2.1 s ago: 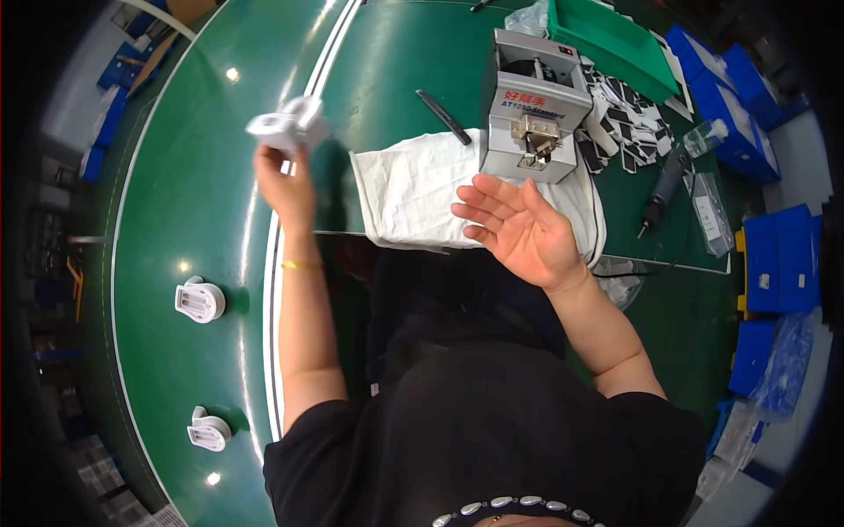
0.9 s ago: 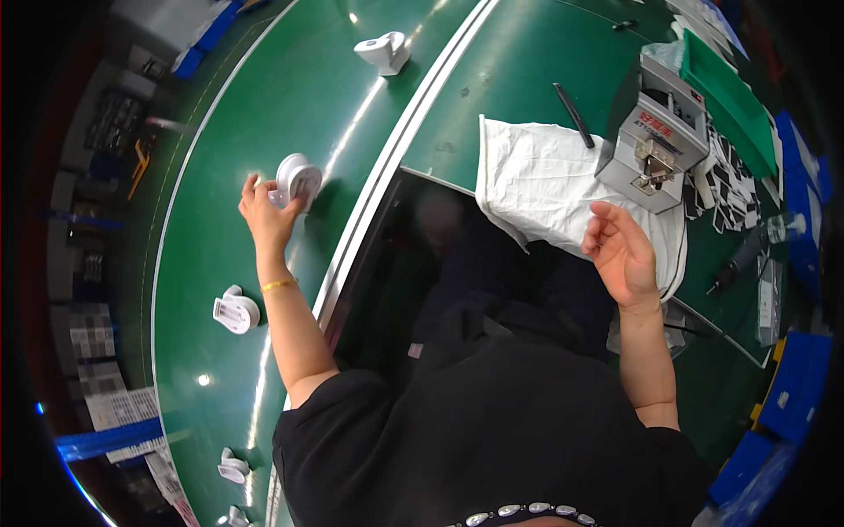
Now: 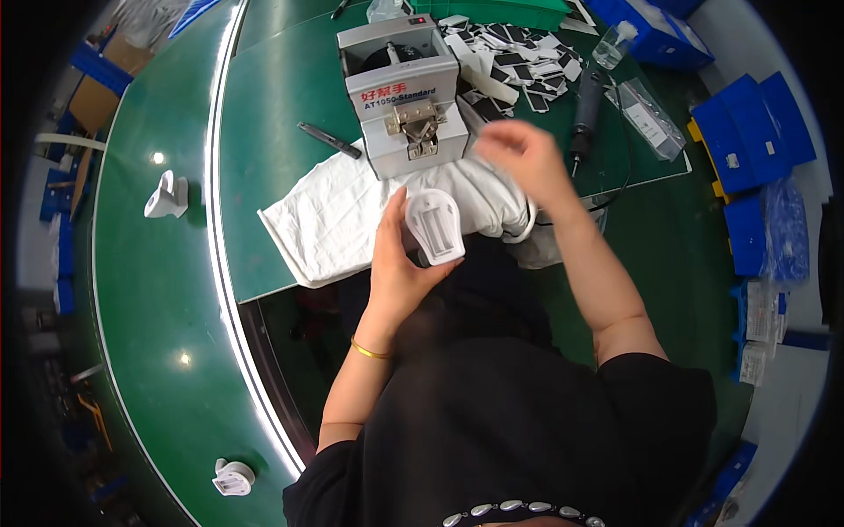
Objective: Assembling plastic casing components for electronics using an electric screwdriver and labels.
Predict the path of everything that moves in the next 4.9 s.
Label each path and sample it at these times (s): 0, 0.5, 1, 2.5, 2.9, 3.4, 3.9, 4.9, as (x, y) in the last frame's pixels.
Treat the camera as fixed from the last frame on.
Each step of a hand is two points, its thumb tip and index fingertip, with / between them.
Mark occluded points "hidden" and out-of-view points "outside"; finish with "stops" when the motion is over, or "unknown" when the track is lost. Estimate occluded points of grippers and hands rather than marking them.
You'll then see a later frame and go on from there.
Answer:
white battery cover: hidden hidden (527, 115) (445, 233) (449, 232) (446, 231) stops
dark electric screwdriver: (587, 112) (587, 112) (587, 112) (587, 112) (587, 112) (587, 112) (587, 112) (542, 59)
left hand: (455, 258)/(402, 190) (456, 262)/(403, 193) (458, 259)/(405, 192) (457, 261)/(414, 225) (460, 259)/(417, 224) (459, 259)/(419, 223) (457, 260)/(432, 224) (451, 262)/(440, 225)
right hand: (482, 149)/(482, 132) (507, 98)/(512, 86) (528, 126)/(523, 94) (429, 206)/(430, 183) (427, 205)/(429, 179) (442, 219)/(432, 189) (432, 209)/(434, 174) (545, 29)/(535, 4)

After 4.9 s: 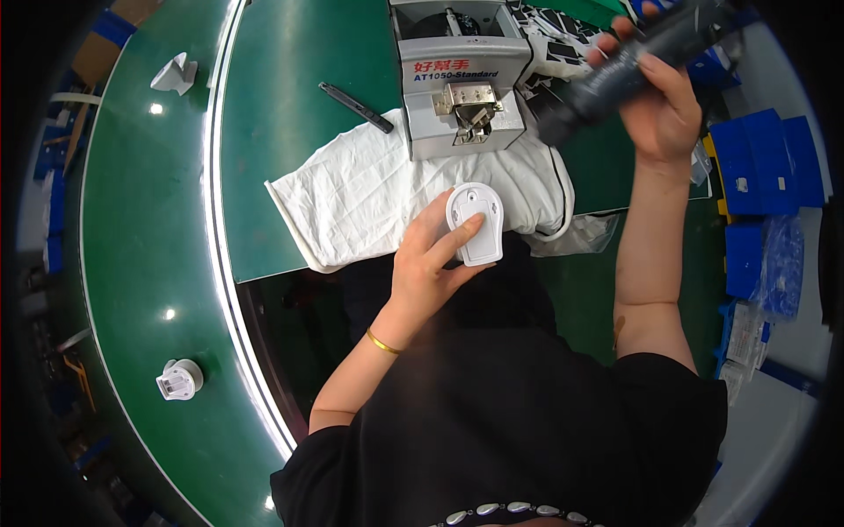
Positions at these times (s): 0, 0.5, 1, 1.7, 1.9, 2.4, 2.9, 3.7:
white plastic casing: (475, 223) (485, 221) (490, 221) (495, 221) (493, 220) (468, 204) (123, 220) (185, 125)
white plastic casing: (179, 379) (179, 379) (179, 379) (179, 379) (179, 379) (179, 379) (179, 379) (164, 313)
white battery cover: (479, 231) (485, 230) (489, 228) (493, 228) (492, 226) (468, 215) hidden hidden
dark electric screwdriver: (633, 66) (517, 15) (624, 85) (604, 92) (601, 80) (655, 94) (644, 117) (624, 128)
left hand: (482, 260)/(481, 219) (488, 260)/(486, 216) (488, 260)/(489, 213) (491, 259)/(491, 212) (490, 258)/(491, 211) (466, 258)/(493, 235) (182, 189)/(167, 201) (166, 325)/(148, 312)
right hand: (642, 38)/(627, 10) outside (572, 76)/(567, 8) (513, 114)/(520, 57) (504, 109)/(512, 57) (628, 63)/(641, 52) (639, 86)/(642, 92) (619, 96)/(637, 95)

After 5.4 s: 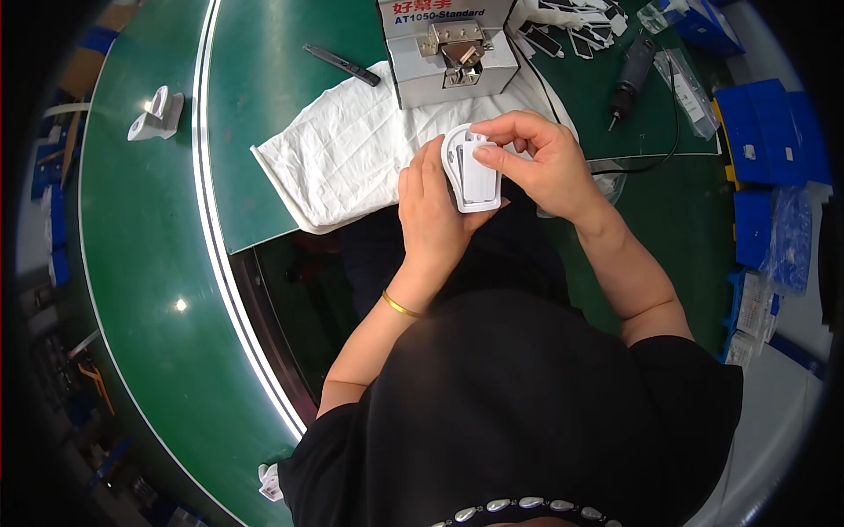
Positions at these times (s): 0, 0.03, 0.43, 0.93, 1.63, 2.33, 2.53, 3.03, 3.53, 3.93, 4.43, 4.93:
white plastic casing: (471, 169) (471, 168) (472, 168) (478, 205) (488, 177) (464, 169) (467, 169) stops
white battery cover: (479, 173) (479, 172) (475, 174) (485, 218) (490, 182) (470, 177) (474, 177) stops
dark electric screwdriver: (632, 75) (632, 75) (632, 75) (632, 75) (635, 76) outside outside outside outside (386, 8) (357, 21) outside
left hand: (496, 200)/(441, 137) (497, 200)/(441, 137) (495, 199)/(445, 139) (479, 215)/(449, 154) (496, 218)/(466, 140) (485, 216)/(469, 154) stops
right hand: (481, 155)/(473, 132) (481, 156)/(474, 133) (477, 161)/(473, 97) (483, 203)/(474, 126) (620, 49)/(655, 50) outside outside outside (511, 49)/outside (491, 55)/outside (481, 56)/outside (484, 47)/outside

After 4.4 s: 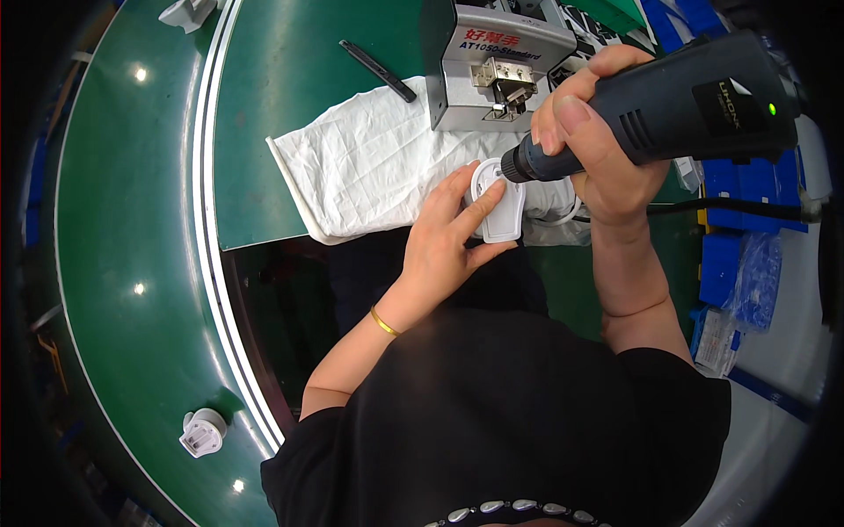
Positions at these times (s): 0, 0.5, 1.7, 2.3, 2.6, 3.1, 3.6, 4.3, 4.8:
white plastic casing: (497, 200) (494, 198) (144, 148) (161, 104) stops
white plastic casing: (203, 432) (203, 432) (203, 432) (181, 397) (175, 377) (421, 220) (474, 205) (479, 206) (480, 220)
white battery cover: hidden hidden hidden hidden hidden (585, 94) (521, 199) (481, 213) (480, 238)
dark electric screwdriver: (646, 113) (738, 155) (625, 116) (649, 127) stops
left hand: (503, 245)/(502, 185) (501, 244)/(499, 184) (174, 146)/(152, 163) (196, 398)/(163, 376) (173, 361)/(154, 357) (452, 239)/(380, 176) (482, 225)/(456, 196) (487, 222)/(458, 166) (467, 229)/(445, 170)
right hand: (569, 112)/(594, 50) (569, 103)/(578, 43) (617, 91)/(618, 92) (624, 90)/(635, 85) (598, 87)/(599, 83) (590, 98)/(590, 81) (535, 181)/(534, 158) (489, 201)/(496, 145) (482, 226)/(482, 170)

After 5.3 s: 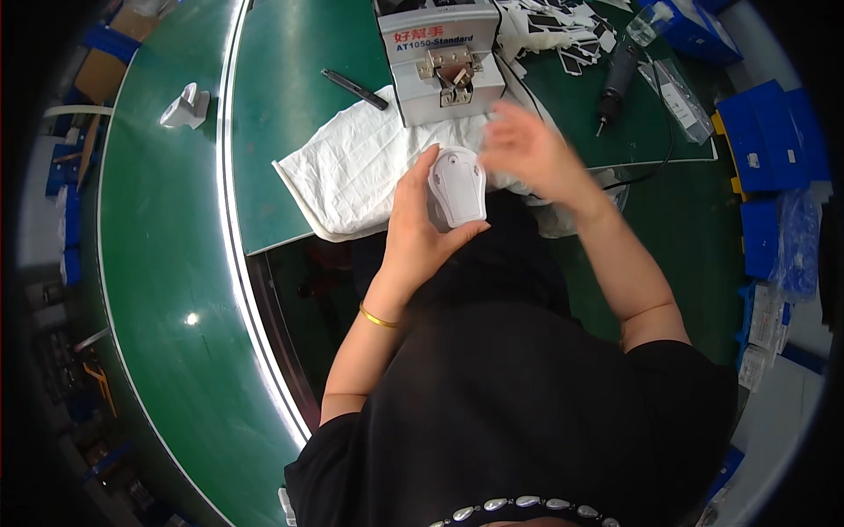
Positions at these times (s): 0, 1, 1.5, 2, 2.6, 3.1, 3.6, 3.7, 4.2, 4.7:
dark electric screwdriver: (617, 79) outside outside outside (478, 17) (442, 25) (456, 24) (517, 12) (629, 78) (623, 84)
left hand: (481, 230)/(432, 149) (483, 219)/(453, 143) (485, 219)/(434, 135) (486, 222)/(407, 137) (489, 220)/(409, 132) (488, 219)/(415, 135) (483, 216)/(419, 138) (481, 215)/(420, 139) (474, 217)/(425, 150) (473, 216)/(423, 148)
right hand: (485, 159)/(490, 110) (605, 11)/outside outside (465, 1)/outside (441, 63)/(446, 6) (430, 65)/(435, 14) (429, 64)/(427, 13) (482, 25)/outside (612, 63)/(621, 69) (598, 47)/(611, 40)

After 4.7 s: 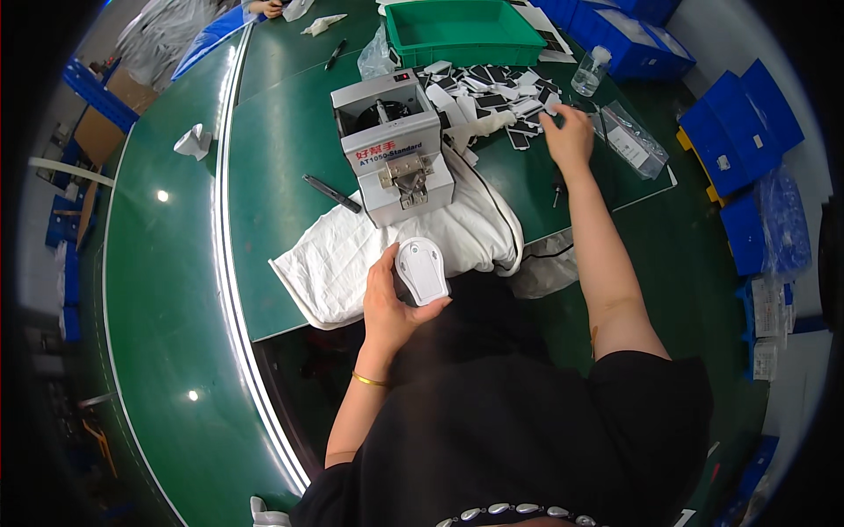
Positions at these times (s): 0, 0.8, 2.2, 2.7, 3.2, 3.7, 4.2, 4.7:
white plastic casing: (421, 270) (465, 265) (421, 282) (398, 284) (372, 283) (349, 276) (252, 231) (195, 248)
white battery cover: (423, 274) (471, 268) (434, 284) (404, 281) (374, 281) (352, 278) hidden hidden
small white wiping rag: (483, 126) (461, 209) (444, 244) (454, 98) hidden hidden hidden hidden
left hand: (444, 299)/(394, 246) (482, 302)/(439, 216) (454, 315)/(394, 251) (435, 311)/(366, 254) (404, 316)/(332, 259) (366, 317)/(378, 296) (258, 248)/(237, 238) (227, 289)/(196, 295)
right hand: (543, 116)/(555, 105) (484, 228)/(487, 216) (442, 254)/(443, 249) (478, 156)/(481, 132) (429, 318)/(419, 278) (402, 309)/(391, 273) (395, 300)/(375, 248) (428, 305)/(413, 287)

